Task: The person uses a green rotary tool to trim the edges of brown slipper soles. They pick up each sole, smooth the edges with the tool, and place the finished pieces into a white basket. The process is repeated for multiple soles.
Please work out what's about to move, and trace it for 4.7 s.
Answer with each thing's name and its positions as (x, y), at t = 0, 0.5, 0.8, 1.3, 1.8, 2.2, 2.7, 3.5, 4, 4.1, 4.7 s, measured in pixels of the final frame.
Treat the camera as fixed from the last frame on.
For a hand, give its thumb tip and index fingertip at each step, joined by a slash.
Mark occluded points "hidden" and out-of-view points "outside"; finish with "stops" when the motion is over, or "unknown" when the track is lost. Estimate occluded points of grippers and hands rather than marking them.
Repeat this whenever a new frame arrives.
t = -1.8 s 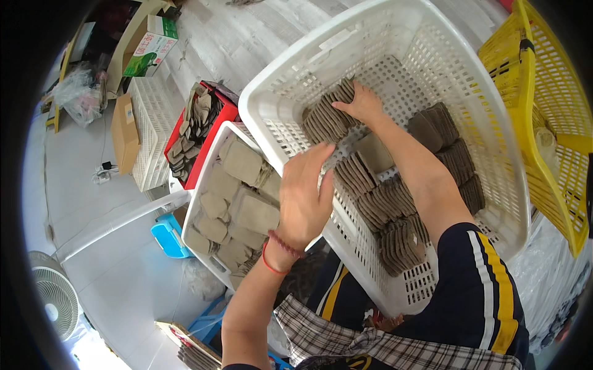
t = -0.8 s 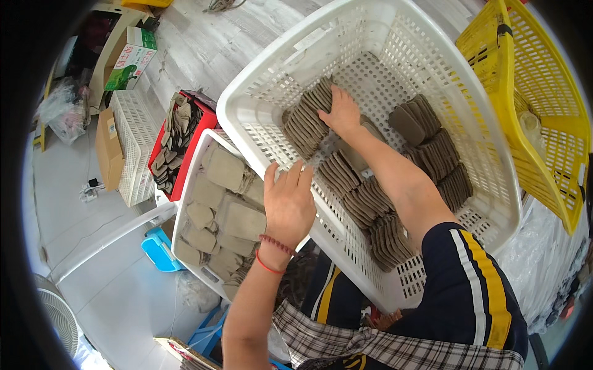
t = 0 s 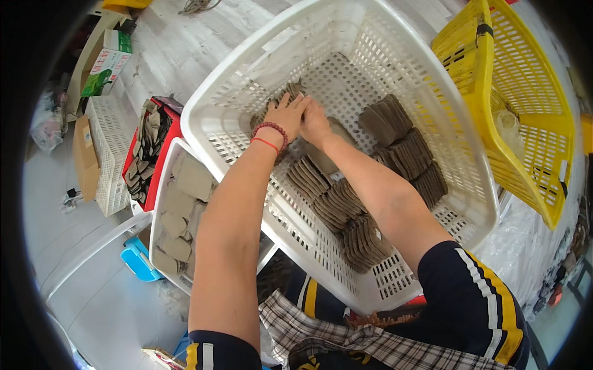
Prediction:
row of brown soles: (276, 111) (279, 111) (281, 112) (275, 114) (267, 117) (267, 117) (265, 119) (266, 117) (263, 117) (264, 118) (257, 120)
small stack of brown soles: (385, 119) (381, 115) (378, 116) (333, 78) (308, 79) (313, 79) (307, 83) (319, 82) (304, 87) (305, 88) (309, 86)
left hand: (293, 120)/(306, 97) (289, 122)/(300, 102) (291, 122)/(303, 101) (294, 122)/(305, 100) (296, 119)/(304, 99) (296, 119)/(306, 98) (299, 114)/(304, 95) (296, 117)/(306, 94) (299, 111)/(317, 85) (299, 110)/(316, 84) (297, 106)/(312, 84)
right hand: (297, 119)/(301, 98) (364, 112)/(383, 96) (380, 127)/(402, 108) (336, 95)/(355, 67) (308, 89)/(330, 67) (317, 86)/(338, 69) (314, 94)/(325, 77) (324, 89)/(339, 73) (318, 107)/(318, 82) (319, 107)/(317, 83) (323, 147)/(346, 132)

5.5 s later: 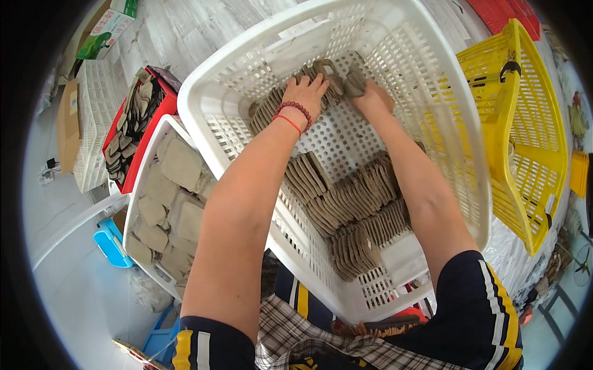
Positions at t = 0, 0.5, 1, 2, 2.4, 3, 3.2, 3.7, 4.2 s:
thin stack of brown soles: (355, 81) (343, 67) (350, 63) (353, 67) (343, 74) stops
short stack of brown soles: (307, 176) (307, 176) (307, 176) (307, 176) (307, 176) (300, 170) (350, 98) (363, 59) (365, 65)
left hand: (313, 100)/(325, 81) (312, 101)/(327, 83) (311, 104)/(314, 95) (264, 141)/(270, 129) stops
right hand: (355, 96)/(369, 84) (341, 83)/(358, 63) (343, 76)/(363, 56) (353, 75)/(374, 61) (298, 182)/(327, 139) (300, 182)/(322, 140) (353, 118)/(379, 76) (361, 69)/(373, 36) (361, 78)/(386, 63)

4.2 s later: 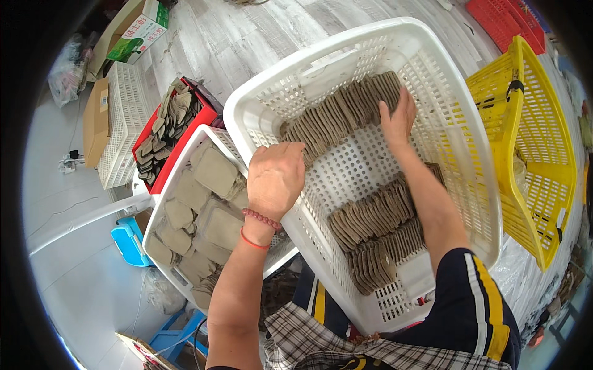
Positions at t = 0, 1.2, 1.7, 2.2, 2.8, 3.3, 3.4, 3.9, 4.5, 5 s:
left hand: (300, 155)/(302, 148) (297, 155)/(297, 151) (301, 150)/(300, 153) (296, 197)/(270, 171) outside outside outside outside outside outside
right hand: (382, 104)/(404, 89) (341, 134)/(321, 135) (336, 124)/(358, 110) (373, 224)/(376, 200) outside outside outside outside outside outside

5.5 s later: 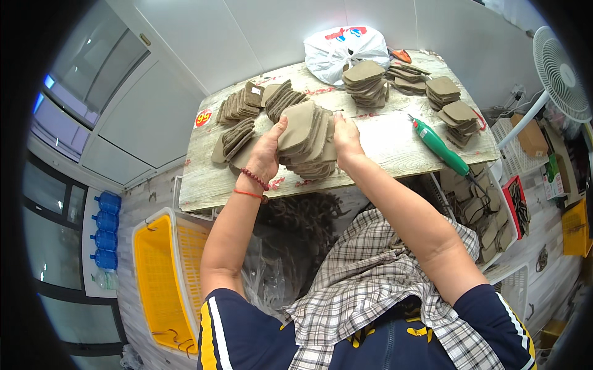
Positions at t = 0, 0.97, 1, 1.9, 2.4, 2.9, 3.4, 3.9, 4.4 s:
tall stack of brown soles: (310, 155) (304, 154) (305, 155) (300, 159) (354, 147) (363, 145) (367, 144) (379, 148) (398, 144)
loose stack of brown soles: (302, 129) (296, 118) (297, 120) (266, 146) (318, 149) (324, 150) (327, 147) (333, 149) (365, 147)
left hand: (285, 116)/(297, 119) (289, 116)/(298, 113) (290, 118)/(297, 114) (254, 130)/(266, 123) (299, 138)/(312, 138) (336, 157)/(325, 142) (339, 150)/(336, 140) (351, 179)/(320, 140) (356, 173)/(359, 160)
right hand: (335, 112)/(331, 117) (316, 101)/(316, 108) (318, 101)/(316, 109) (310, 136)/(311, 148) (357, 125)/(379, 120) (370, 133)/(386, 129) (375, 140)/(379, 134) (384, 174)/(406, 135) (397, 169)/(420, 140)

